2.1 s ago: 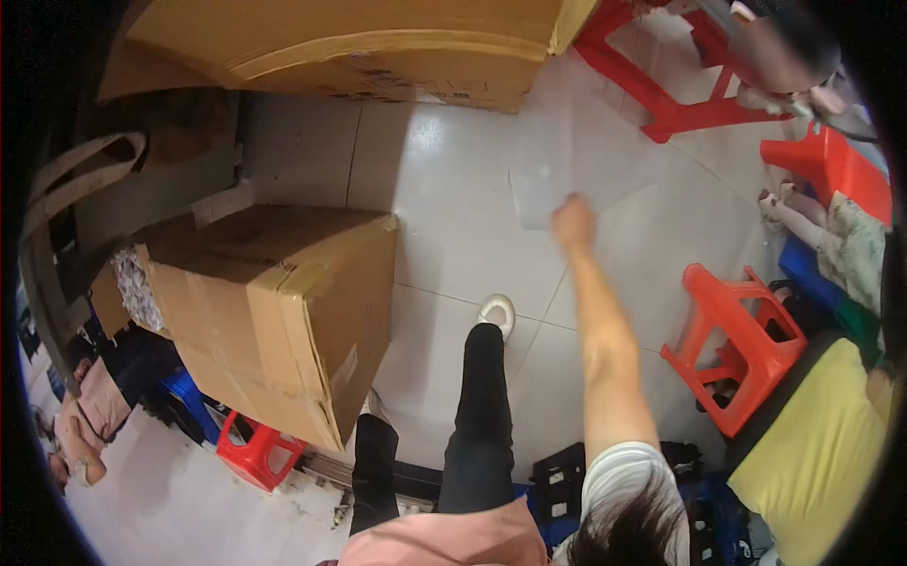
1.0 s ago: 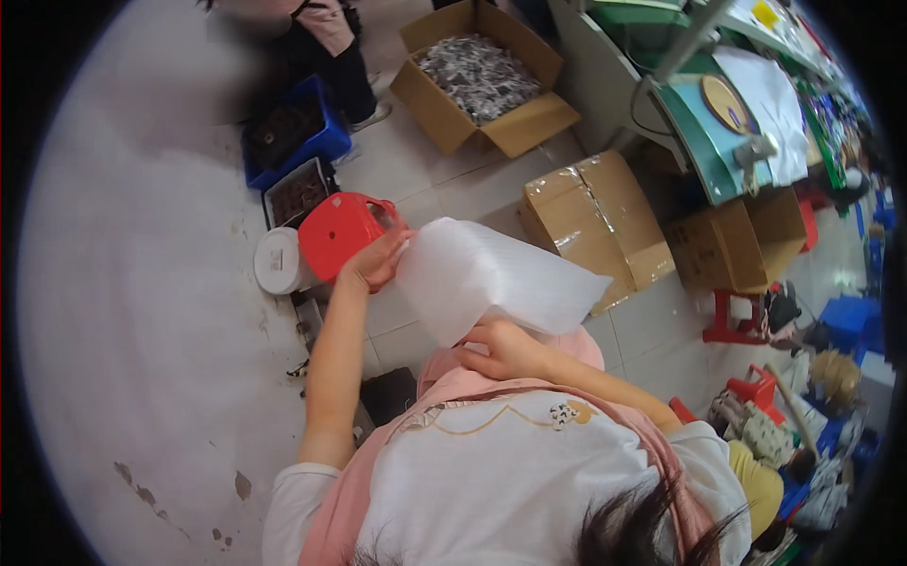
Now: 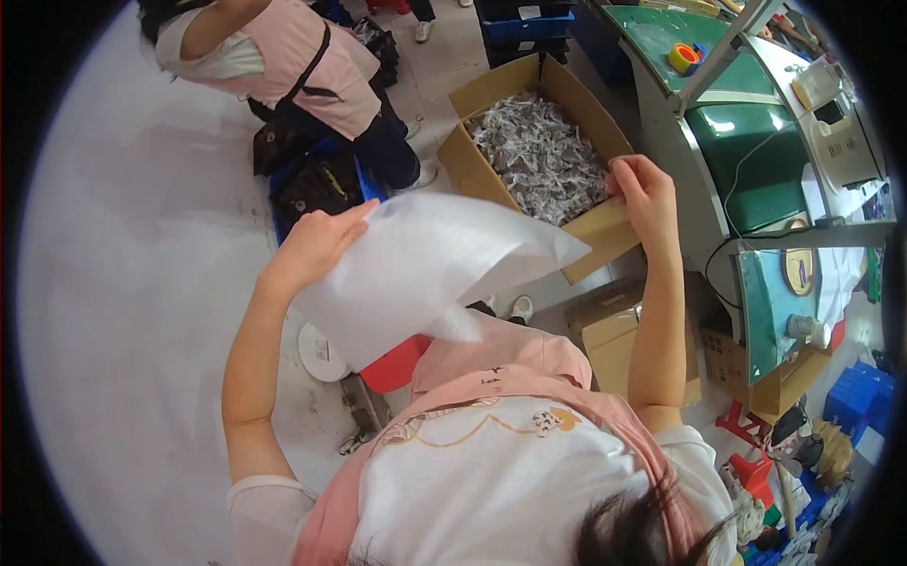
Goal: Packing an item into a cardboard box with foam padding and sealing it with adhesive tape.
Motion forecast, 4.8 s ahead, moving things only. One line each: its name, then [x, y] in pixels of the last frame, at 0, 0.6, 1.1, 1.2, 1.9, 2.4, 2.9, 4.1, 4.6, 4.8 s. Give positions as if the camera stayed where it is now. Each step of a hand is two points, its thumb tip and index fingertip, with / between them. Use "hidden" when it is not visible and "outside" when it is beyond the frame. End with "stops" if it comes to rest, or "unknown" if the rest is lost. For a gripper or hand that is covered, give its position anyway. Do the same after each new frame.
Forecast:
white foam sheet: [418, 269] [418, 164] [618, 223] [631, 218] [677, 179] [549, 186] [501, 143] [546, 140] [543, 151] [545, 160]
left hand: [365, 224]/[372, 200] [435, 104]/[429, 99] [550, 178]/[553, 163] [574, 182]/[575, 172] [656, 229]/[670, 232] [537, 106]/[535, 109] [497, 64]/[495, 67] [523, 124]/[507, 110] [511, 131]/[486, 122] [508, 130]/[485, 125]
right hand: [614, 166]/[607, 171] [472, 173]/[465, 163] [696, 352]/[697, 355] [731, 390]/[740, 398] [665, 239]/[646, 214] [656, 259]/[653, 255] [621, 212]/[614, 209] [614, 195]/[632, 192] [535, 105]/[535, 91] [536, 102]/[540, 90]

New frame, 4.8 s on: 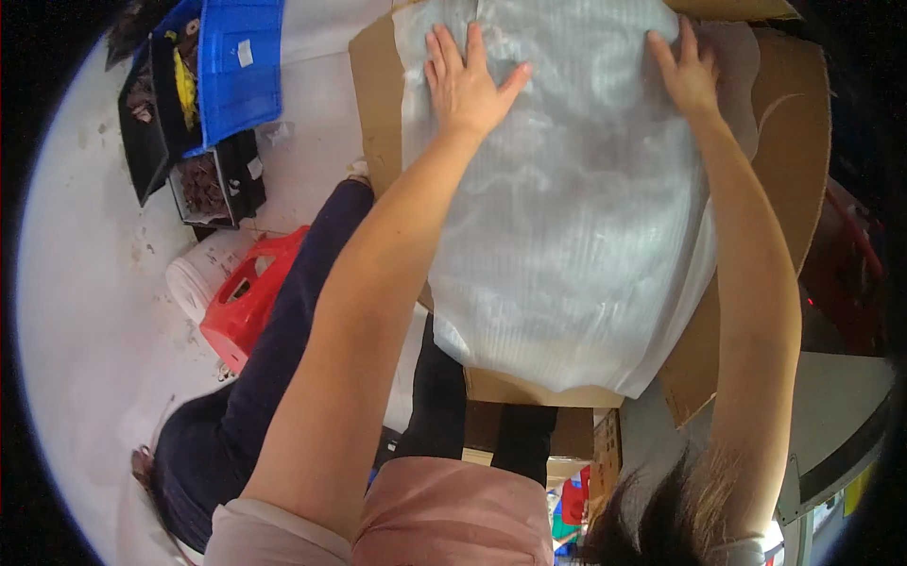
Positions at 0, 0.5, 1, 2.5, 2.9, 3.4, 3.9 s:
white foam sheet: [567, 198] [565, 191] [566, 204] [545, 233] [542, 191] [570, 192] [591, 182]
left hand: [530, 69]/[473, 24] [505, 91]/[467, 47] [543, 111]/[528, 62] [550, 352]/[564, 327] [549, 357]/[557, 327] [549, 123]/[539, 53] outside
right hand: [654, 41]/[684, 23] [640, 215]/[674, 192] [615, 282]/[655, 269] [589, 400]/[601, 394] [608, 326]/[618, 319] [603, 343]/[631, 328] [590, 325]/[626, 313]

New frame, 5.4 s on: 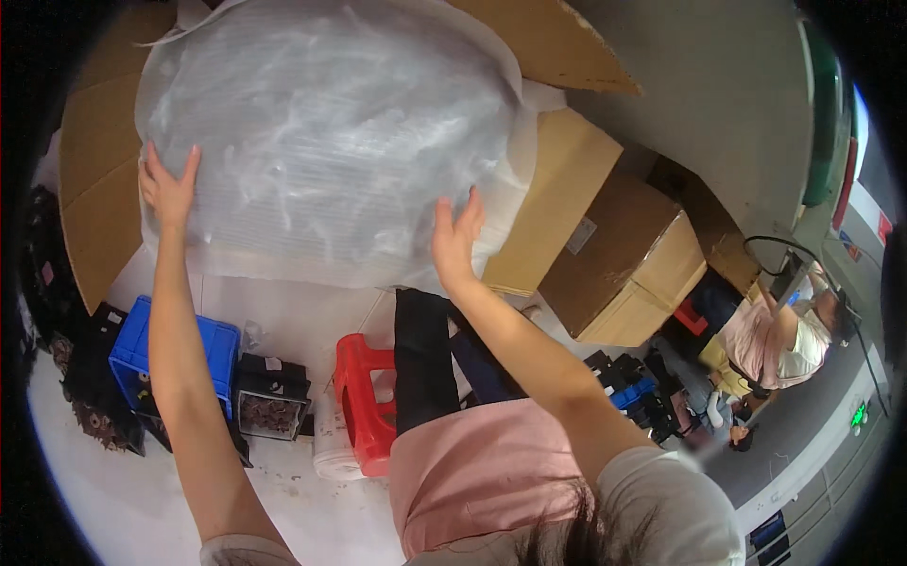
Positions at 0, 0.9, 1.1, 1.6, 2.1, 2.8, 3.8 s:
white foam sheet: [333, 141] [386, 155] [324, 148] [294, 136] stops
large cardboard box of bagged parts: [340, 149] [393, 154] [330, 191] [263, 157] [307, 118] [305, 152] [344, 103]
left hand: [196, 147]/[152, 140] [410, 242]/[434, 203] [412, 248]/[438, 203] [103, 195]/[77, 181] [234, 165]/[237, 118] [160, 233]/[175, 225] [184, 123]/[156, 117]
right hand: [450, 195]/[481, 180] [568, 259]/[563, 260] [487, 273]/[494, 250] [400, 208]/[419, 170] [412, 217]/[432, 179] [444, 259]/[414, 238] [459, 168]/[495, 170]

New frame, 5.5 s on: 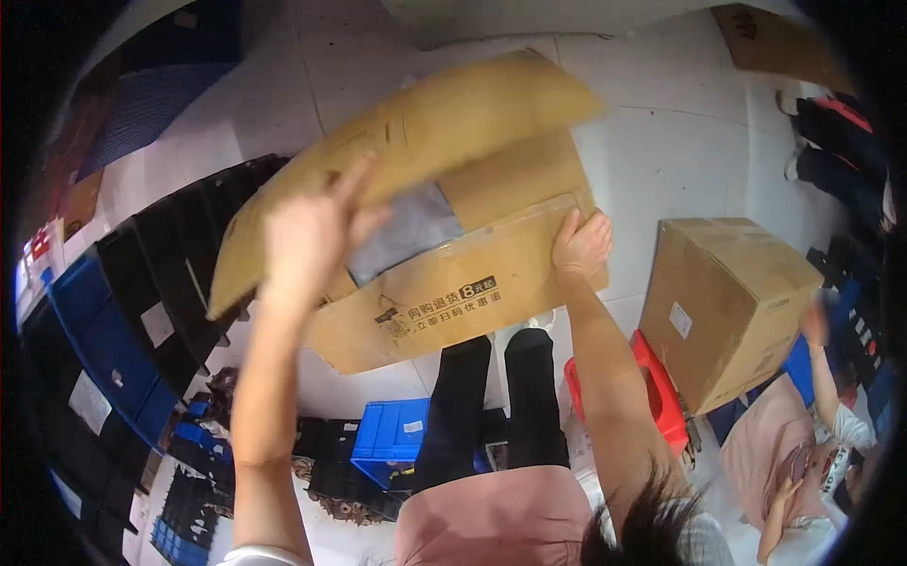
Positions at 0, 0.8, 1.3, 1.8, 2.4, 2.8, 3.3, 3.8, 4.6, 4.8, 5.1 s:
white foam sheet: [408, 226] [408, 226] [408, 226] [395, 235] [380, 243] hidden hidden hidden hidden hidden hidden
large cardboard box of bagged parts: [425, 219] [420, 231] [426, 215] [405, 198] [398, 208] [411, 219] [423, 216] [396, 229] [406, 218] [409, 220] [412, 212]
left hand: [383, 214]/[363, 158] [463, 246]/[429, 198] [449, 247]/[419, 204] [444, 237]/[415, 195] [348, 77]/[319, 94] [344, 113]/[319, 126] [366, 107]/[320, 108] [401, 88]/[359, 82] [459, 74]/[402, 59] [466, 73]/[416, 54] [456, 67]/[418, 52]
right hand: [573, 209]/[592, 212] [564, 205]/[591, 198] [449, 213]/[446, 174] [440, 198]/[439, 161] [461, 183]/[464, 148] [459, 212]/[466, 175] [463, 206]/[468, 174] [497, 182]/[513, 151] [519, 192]/[555, 157] [526, 190]/[556, 153] [462, 37]/[479, 15]

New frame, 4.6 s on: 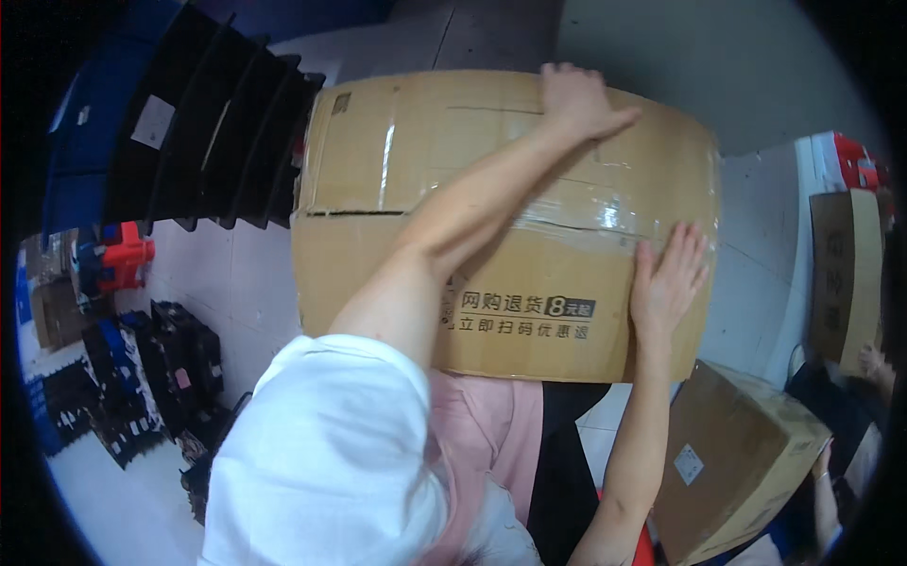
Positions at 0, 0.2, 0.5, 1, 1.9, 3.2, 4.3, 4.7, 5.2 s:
large cardboard box of bagged parts: [510, 226] [511, 227] [524, 216] [518, 233] [511, 284] [545, 289] [546, 274] [549, 282] [551, 274]
left hand: [630, 115]/[582, 84] [635, 117]/[595, 87] [632, 106]/[599, 85] [453, 388]/[419, 370] [434, 275]/[377, 272] [471, 306]/[397, 264] [567, 330]/[579, 252] [560, 332]/[585, 254] [547, 333]/[583, 241]
right hand: [641, 242]/[682, 221] [649, 242]/[686, 215] [650, 83]/[659, 80] [604, 98]/[630, 107] [614, 405]/[645, 398] [607, 333]/[670, 275] [583, 348]/[599, 257] [555, 376]/[577, 302] [589, 201]/[606, 151]

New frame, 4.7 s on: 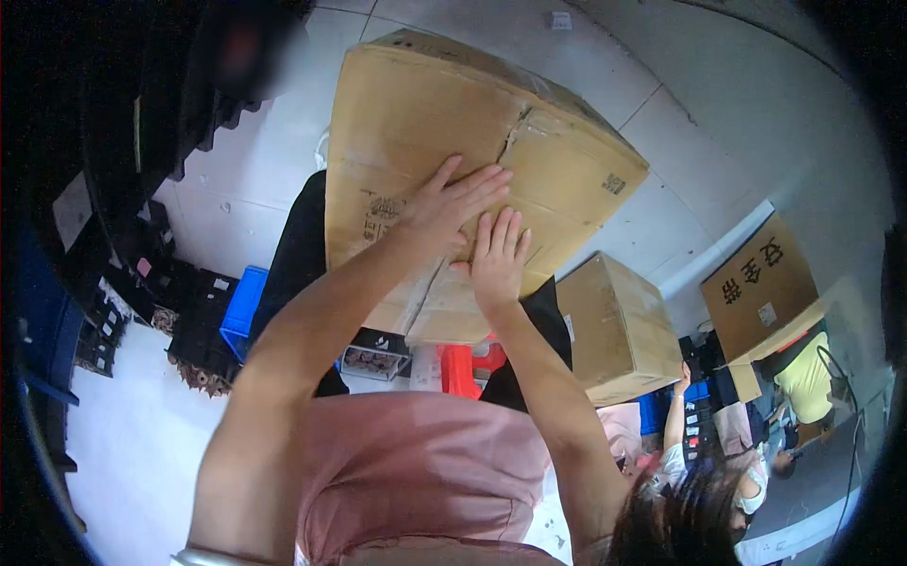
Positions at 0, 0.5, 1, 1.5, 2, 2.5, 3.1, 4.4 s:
large cardboard box of bagged parts: [468, 191] [465, 210] [465, 201] [467, 191] [469, 196] [456, 209] stops
orange and blue tape dispenser with yellowish tape: hidden hidden hidden hidden hidden hidden [521, 229] [491, 285]
left hand: [464, 243]/[504, 188] [452, 244]/[506, 181] [471, 243]/[507, 182] [473, 221]/[497, 178] [474, 210]/[503, 177] [479, 217]/[509, 181] [498, 236]/[503, 191] [492, 223]/[486, 222]
right hand: [455, 265]/[487, 214] [523, 158]/[568, 116] [488, 135]/[531, 101] unknown

